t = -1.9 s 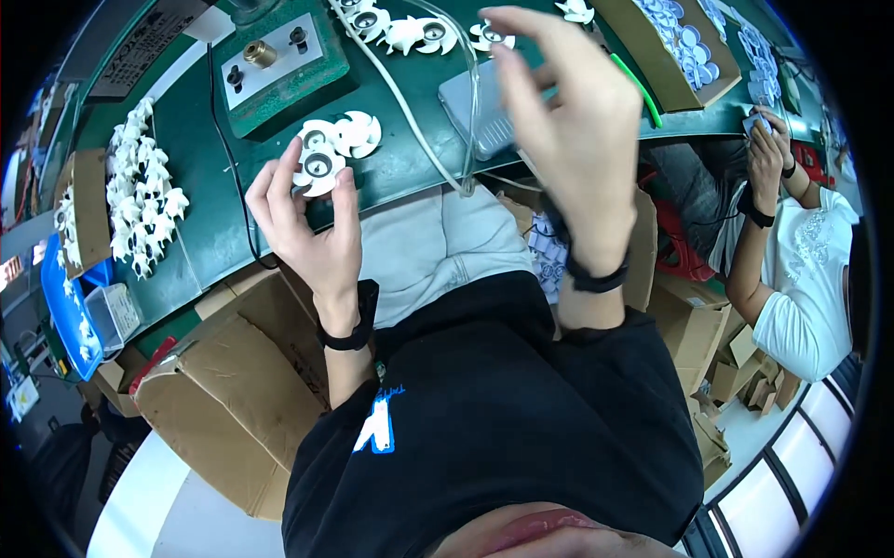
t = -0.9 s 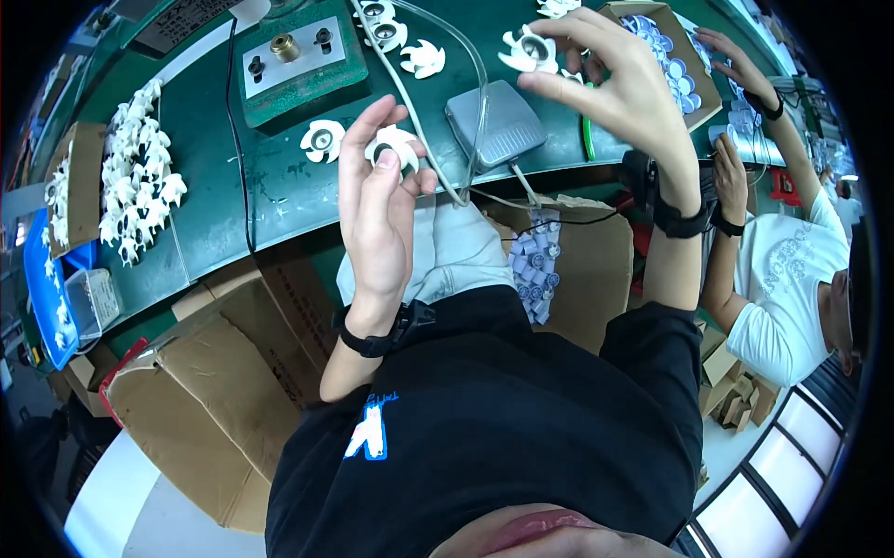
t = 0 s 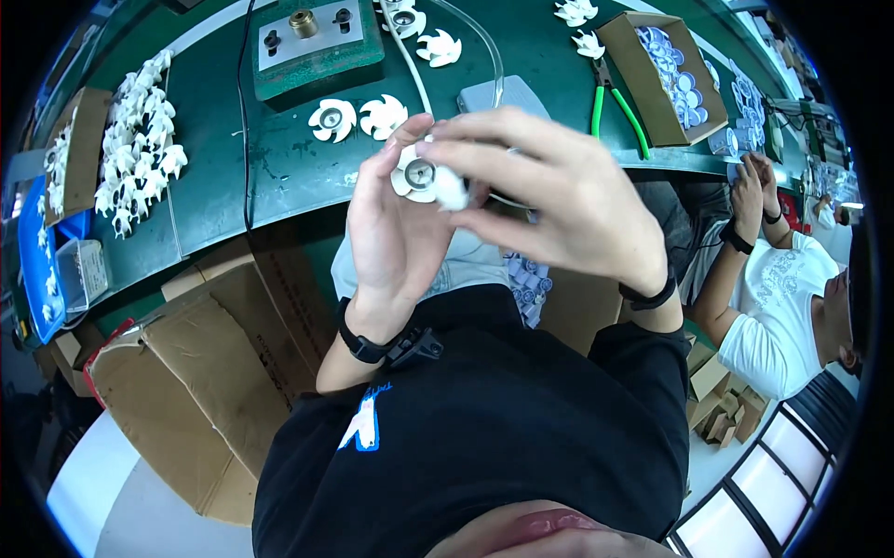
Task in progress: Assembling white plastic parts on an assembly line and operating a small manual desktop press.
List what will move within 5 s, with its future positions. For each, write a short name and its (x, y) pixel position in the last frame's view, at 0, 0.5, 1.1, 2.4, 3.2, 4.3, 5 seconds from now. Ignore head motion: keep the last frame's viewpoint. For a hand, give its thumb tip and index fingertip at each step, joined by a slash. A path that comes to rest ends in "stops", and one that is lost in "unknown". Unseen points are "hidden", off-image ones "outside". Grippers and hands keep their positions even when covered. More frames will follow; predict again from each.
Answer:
white plastic impeller: (418, 174) (349, 184) (411, 188) (385, 213) (389, 221) hidden hidden
white plastic impeller: (403, 151) (371, 158) hidden hidden hidden hidden hidden
white plastic impeller: (450, 188) (383, 213) (421, 239) (394, 251) (395, 258) hidden hidden
white plastic impeller: (439, 49) (443, 51) (420, 166) (397, 165) (403, 177) (332, 147) hidden
white plastic impeller: (405, 21) (405, 21) (405, 21) (405, 21) (436, 44) (348, 180) (59, 262)
white plastic impeller: outside outside hidden outside (410, 28) hidden hidden
left hand: (385, 143)/(427, 119) (320, 156)/(338, 143) (375, 144)/(436, 120) (359, 170)/(389, 121) (362, 181)/(392, 134) (303, 136)/(326, 91) (46, 280)/(40, 249)
right hand: (479, 182)/(448, 135) (448, 50)/(430, 24) (476, 187)/(434, 131) (432, 7)/outside (431, 48)/(404, 17) (380, 197)/(328, 115) (587, 85)/(581, 75)

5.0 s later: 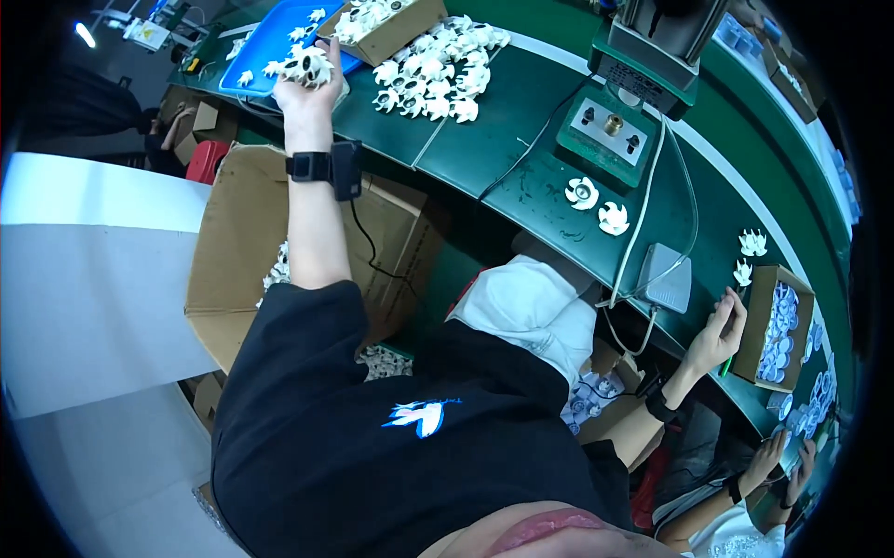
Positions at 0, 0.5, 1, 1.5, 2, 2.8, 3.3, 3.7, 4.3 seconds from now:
bunch of three white impellers: (750, 252) (750, 252) (750, 252) (739, 222) (752, 220) (633, 338) (617, 337) stops
left hand: (285, 62)/(302, 41) outside (439, 89)/(458, 88) (615, 259)/(624, 259) (527, 157)/(537, 156) (607, 340)/(643, 299) (597, 338)/(622, 299) (594, 330)/(620, 295) (587, 353)/(604, 304)
right hand: (725, 298)/(726, 289) (721, 305)/(720, 301) (717, 294)/(719, 293) (716, 215)/(742, 215) (742, 206)/(753, 213) (675, 331)/(643, 283) (663, 335)/(630, 298) (676, 347)/(651, 315) (678, 351)/(655, 303)

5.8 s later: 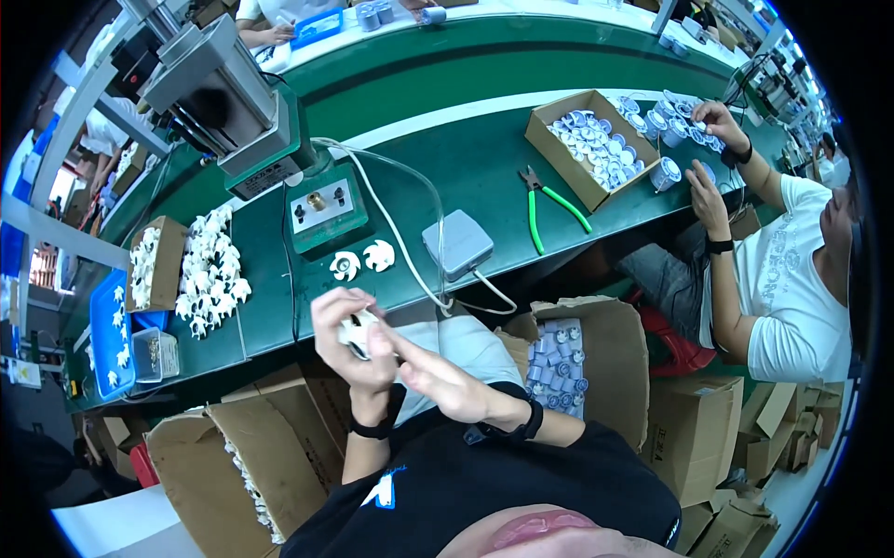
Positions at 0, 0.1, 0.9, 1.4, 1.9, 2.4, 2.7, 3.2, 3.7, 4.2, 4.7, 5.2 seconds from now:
bunch of three white impellers: (359, 332) (323, 332) (116, 313) hidden hidden hidden hidden hidden hidden hidden hidden hidden
left hand: (383, 326)/(360, 302) (312, 323)/(314, 304) (99, 309)/(111, 303) (170, 311)/(202, 301) (257, 552)/(286, 524) (386, 276)/(384, 271) (378, 279)/(376, 280) (229, 291)/(240, 305) (256, 281)/(258, 282) (255, 283)/(257, 286) (319, 289)/(302, 262) (362, 278)/(340, 259)
right hand: (408, 357)/(377, 318) (395, 376)/(365, 340) (540, 189)/(538, 189) (524, 188)/(524, 191) (527, 194)/(527, 199) (520, 192)/(522, 196) (519, 202)/(523, 206) (502, 200)/(507, 191) (524, 176)/(530, 169) (521, 178)/(528, 170) (513, 180)/(522, 170) (541, 214)/(563, 192)

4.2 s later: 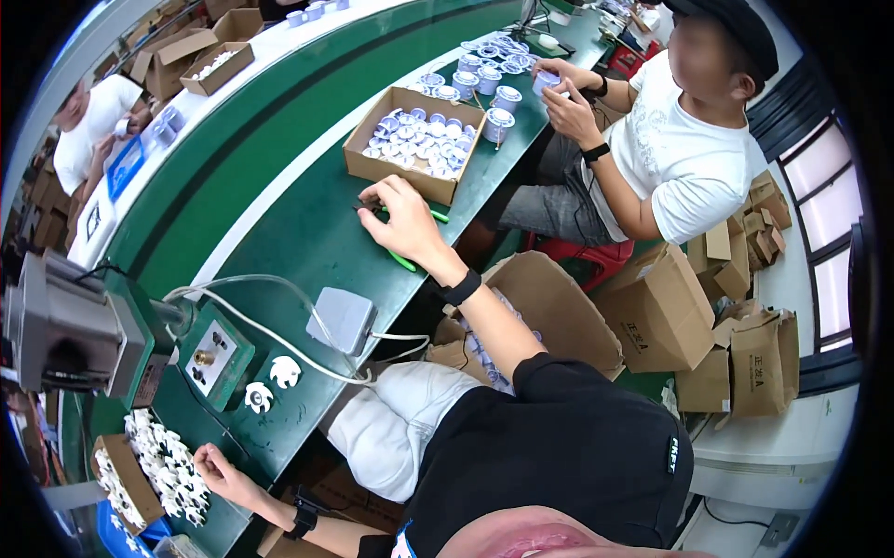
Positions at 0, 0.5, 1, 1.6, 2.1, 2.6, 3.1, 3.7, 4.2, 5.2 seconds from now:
green-handled cutting pliers: (395, 223) (395, 223) (395, 223) (402, 350) (359, 231) (352, 228) (349, 235) stops
white plastic impeller: (258, 398) (258, 398) (258, 398) (272, 406) (249, 457) (230, 505) outside hidden hidden hidden
white plastic impeller: (285, 371) (285, 371) (285, 371) (285, 371) (291, 376) (210, 483) outside hidden hidden hidden
left hand: (206, 444)/(210, 445) (259, 423)/(229, 409) (286, 391)/(256, 387) (292, 387)/(262, 381) (298, 377)/(284, 372) (193, 492)/(219, 469) outside/(150, 555) (117, 545)/(114, 533) (192, 454)/(162, 442) (219, 449)/(185, 420)
right hand: (367, 210)/(371, 198) (361, 216)/(364, 202) (404, 233)/(414, 199) (417, 347)/(401, 313) (372, 227)/(371, 201) (369, 227)/(367, 204) (371, 230)/(369, 208) (374, 227)/(370, 205) (368, 247)/(366, 221) (370, 237)/(368, 214)

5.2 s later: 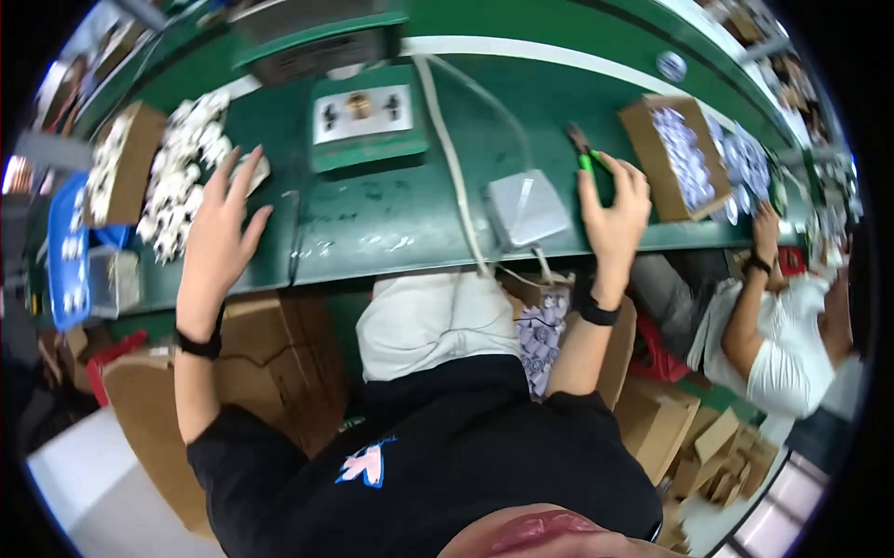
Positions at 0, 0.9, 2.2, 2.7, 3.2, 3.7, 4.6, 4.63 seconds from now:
white plastic impeller: hidden (251, 170) (270, 166) stops
white plastic impeller: hidden (234, 199) (236, 201) (248, 188) (249, 200) (252, 207) stops
left hand: (260, 206)/(255, 149) (259, 177)/(241, 140) (245, 218)/(228, 188) (259, 206)/(252, 169) (254, 213)/(245, 186) (219, 208)/(210, 180) (216, 226)/(205, 201) (218, 223)/(208, 198)

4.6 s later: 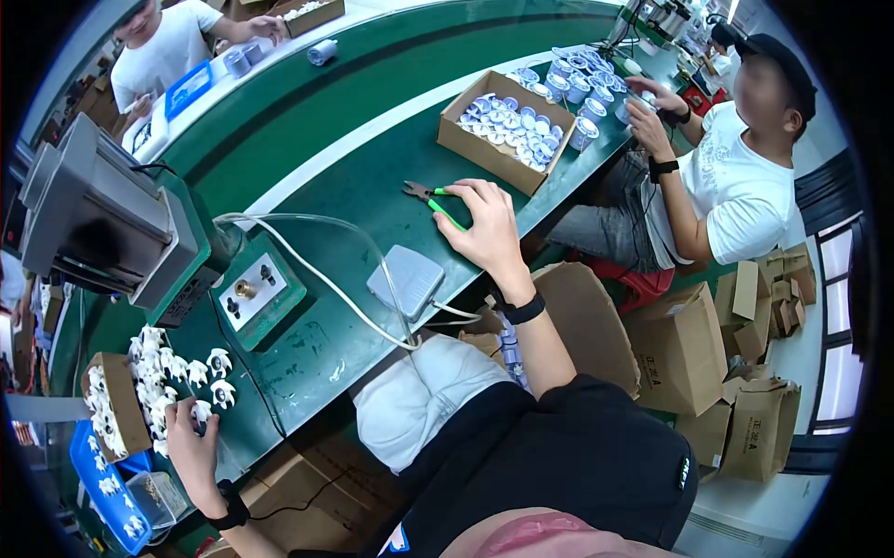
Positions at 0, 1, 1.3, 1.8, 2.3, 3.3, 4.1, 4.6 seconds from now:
white plastic impeller: (219, 363) (219, 363) (219, 363) (219, 363) (219, 363) (219, 363) (212, 324) (250, 339)
white plastic impeller: (201, 413) (195, 432) (193, 439) (193, 439) (193, 439) (201, 415) hidden hidden
white plastic impeller: (198, 371) (198, 371) (198, 371) (202, 362) (221, 390) (221, 390) hidden hidden
left hand: (212, 420)/(193, 405) (221, 402)/(202, 393) (206, 381)/(191, 370) (203, 366)/(194, 350) (186, 373)/(178, 361) (218, 413)/(186, 394) (228, 340)/(203, 308) (269, 345)/(236, 318)
right hand: (441, 216)/(449, 192) (265, 391)/(251, 379) (266, 390)/(254, 376) (269, 394)/(258, 381) (270, 403)/(257, 390) (274, 415)/(270, 407) (272, 414)/(269, 406) (256, 355)/(243, 327)

